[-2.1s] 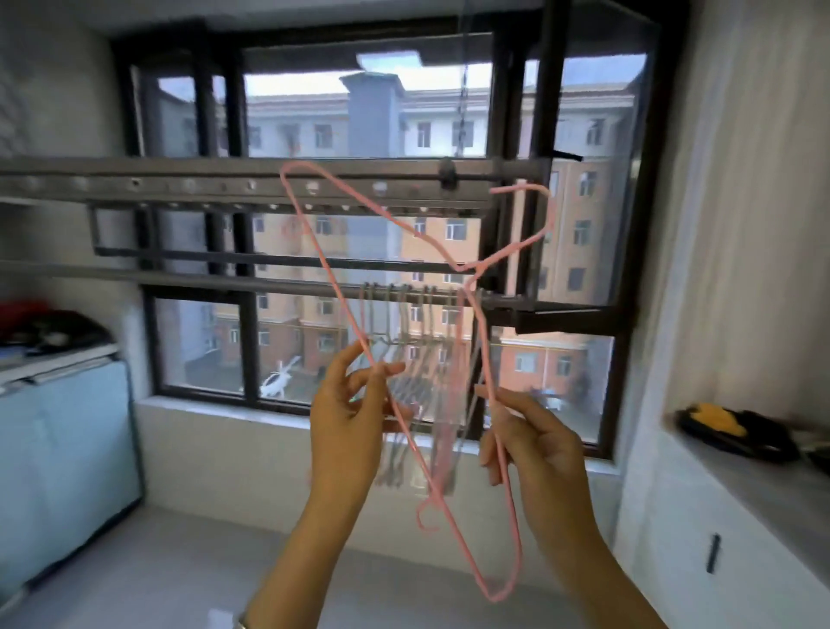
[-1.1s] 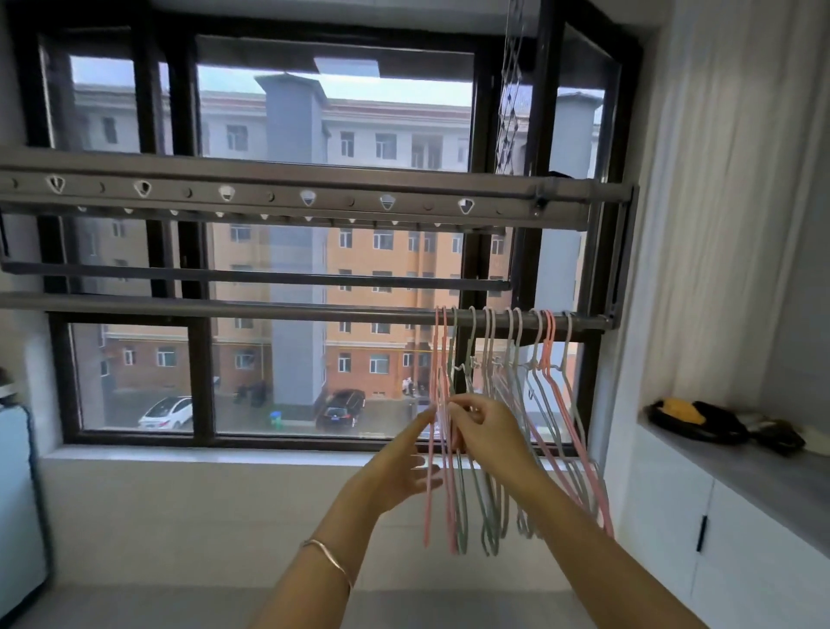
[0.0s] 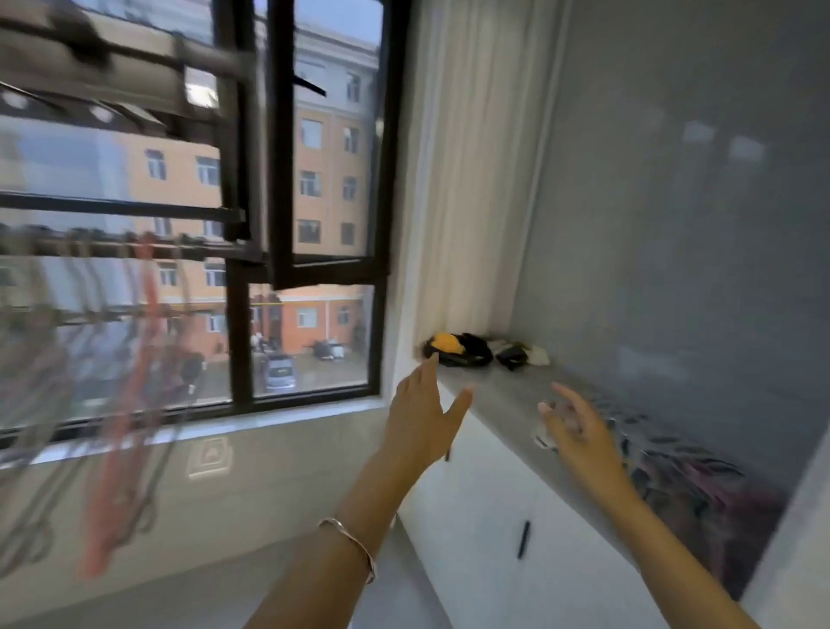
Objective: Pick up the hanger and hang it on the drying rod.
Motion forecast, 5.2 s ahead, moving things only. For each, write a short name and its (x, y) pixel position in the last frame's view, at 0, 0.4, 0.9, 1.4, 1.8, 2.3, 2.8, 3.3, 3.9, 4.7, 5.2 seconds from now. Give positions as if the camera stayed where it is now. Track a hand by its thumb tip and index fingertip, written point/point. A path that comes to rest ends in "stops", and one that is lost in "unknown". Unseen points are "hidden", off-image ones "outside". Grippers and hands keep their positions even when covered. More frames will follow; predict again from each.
pink wire hanger: hidden hidden (743, 530) (755, 488) (623, 354) (432, 266) outside outside outside outside outside
left hand: (473, 381)/(437, 345) (573, 408)/(552, 385) (626, 458)/(617, 440) (645, 441)/(639, 427) (610, 385)/(594, 386) (395, 312)/(387, 277) outside outside outside (213, 340)/(178, 274) (534, 411)/(505, 373)
right hand: (542, 403)/(549, 379) (635, 452)/(649, 435) (708, 544)/(715, 556) (745, 496)/(744, 499) (658, 397)/(647, 390) (509, 358)/(492, 336) (8, 409)/outside outside outside (293, 370)/(301, 336) (594, 433)/(604, 408)

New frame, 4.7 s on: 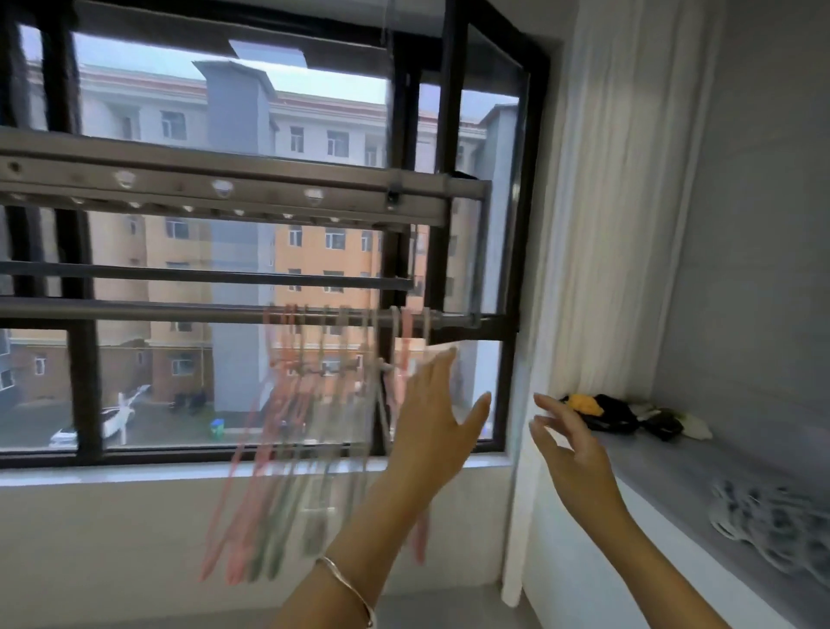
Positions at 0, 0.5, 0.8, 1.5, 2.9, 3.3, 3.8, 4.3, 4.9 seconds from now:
pink wire hanger: hidden hidden outside outside (611, 323) (315, 399) (185, 400) (188, 414) (220, 418)
left hand: (502, 393)/(467, 343) (750, 487)/(703, 443) (812, 516)/(781, 477) outside (582, 355)/(567, 317) (265, 422)/(249, 383) (144, 424)/(139, 403) (137, 457)/(127, 444) (186, 387)/(235, 434)
right hand: (542, 421)/(543, 393) outside outside outside (710, 404)/(670, 387) (390, 430)/(359, 410) (195, 419)/(177, 405) (218, 431)/(198, 422) (176, 428)/(160, 424)

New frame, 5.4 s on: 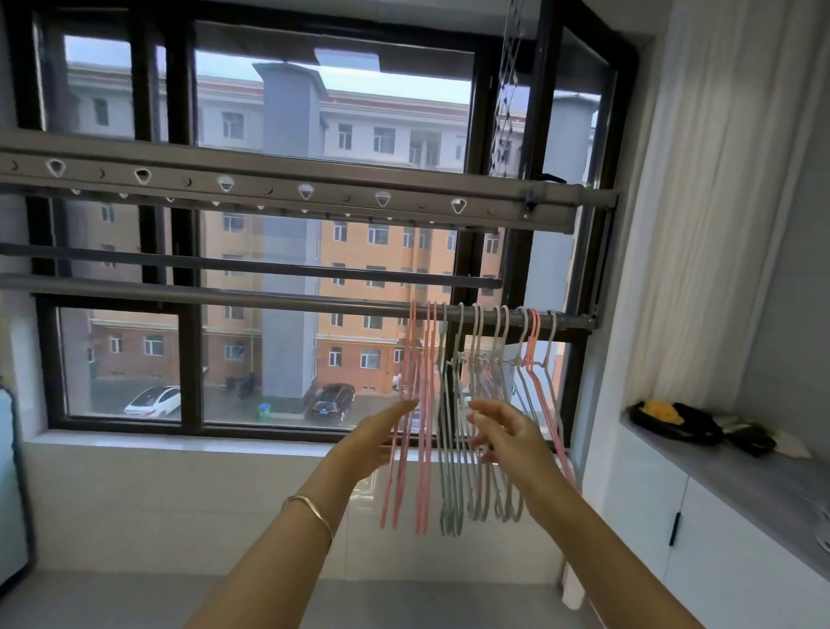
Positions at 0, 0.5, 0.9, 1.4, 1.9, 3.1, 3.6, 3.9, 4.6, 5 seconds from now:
pink wire hanger: hidden hidden hidden outside outside outside (706, 408) (468, 425) (387, 383) (388, 421)
left hand: (428, 395)/(400, 407) (698, 412)/(640, 363) outside outside outside outside (671, 418)/(673, 398) (425, 415)/(429, 410) (367, 369)/(374, 396) (389, 370)/(359, 372)
right hand: (482, 413)/(470, 403) (756, 459)/(746, 442) outside outside outside outside (803, 458)/(752, 451) (540, 421)/(506, 401) (390, 361)/(382, 359) (451, 368)/(438, 364)

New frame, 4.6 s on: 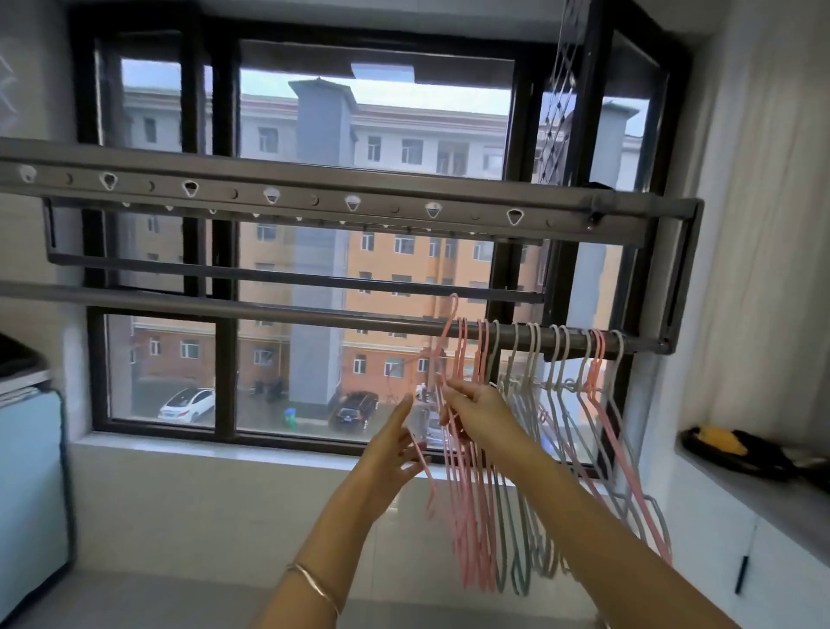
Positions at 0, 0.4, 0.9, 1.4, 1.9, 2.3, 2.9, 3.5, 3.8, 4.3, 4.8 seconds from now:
pink wire hanger: (438, 409) (437, 451) stops
green wire hanger: hidden hidden hidden hidden outside outside outside outside outside (615, 429) (428, 423)
left hand: (421, 395)/(423, 422) (447, 398)/(409, 395) (780, 430)/(708, 370) outside outside outside outside outside outside (594, 427)/(530, 373) (409, 432)/(413, 424)
right hand: (446, 386)/(435, 383) (515, 397)/(499, 392) outside/(823, 440) outside outside outside outside outside outside (688, 436)/(663, 428) (458, 400)/(444, 380)

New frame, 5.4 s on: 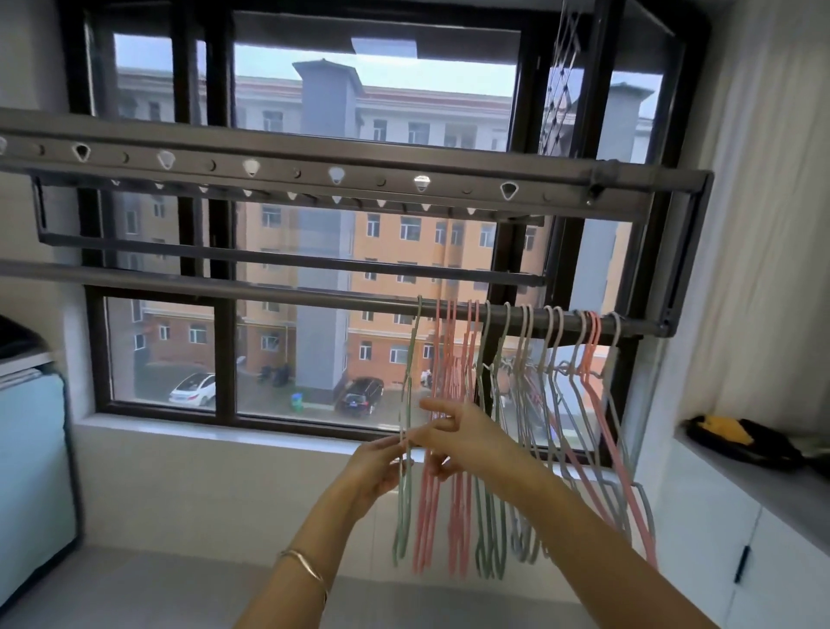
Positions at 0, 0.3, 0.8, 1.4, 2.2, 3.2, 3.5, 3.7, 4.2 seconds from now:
left hand: (411, 445)/(419, 445) (396, 390)/(383, 381) (824, 418)/(756, 356) outside outside outside outside outside outside
right hand: (410, 432)/(419, 395) (479, 418)/(478, 381) outside outside outside outside outside outside outside

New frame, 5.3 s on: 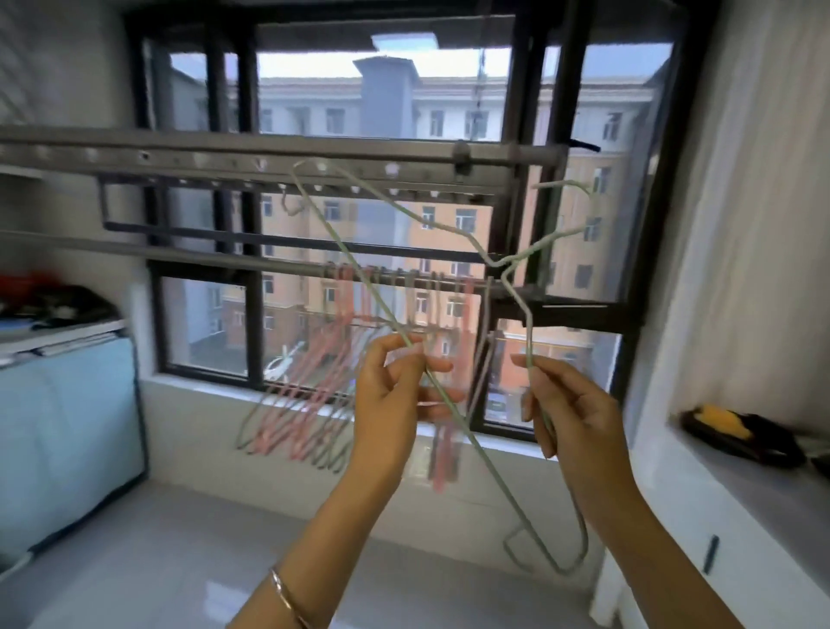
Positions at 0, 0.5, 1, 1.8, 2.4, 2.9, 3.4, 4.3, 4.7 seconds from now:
green wire hanger: (454, 350) (269, 345) (284, 350) (277, 359) hidden hidden hidden hidden hidden
green wire hanger: hidden hidden hidden hidden hidden outside outside outside (808, 423)
left hand: (420, 348)/(423, 346) (251, 341)/(260, 344) (287, 379)/(300, 383) (493, 337)/(482, 298) outside outside outside outside (761, 452)/(701, 382)
right hand: (534, 375)/(516, 359) (304, 330)/(290, 325) (279, 335)/(280, 334) (555, 370)/(555, 348) outside outside outside outside outside

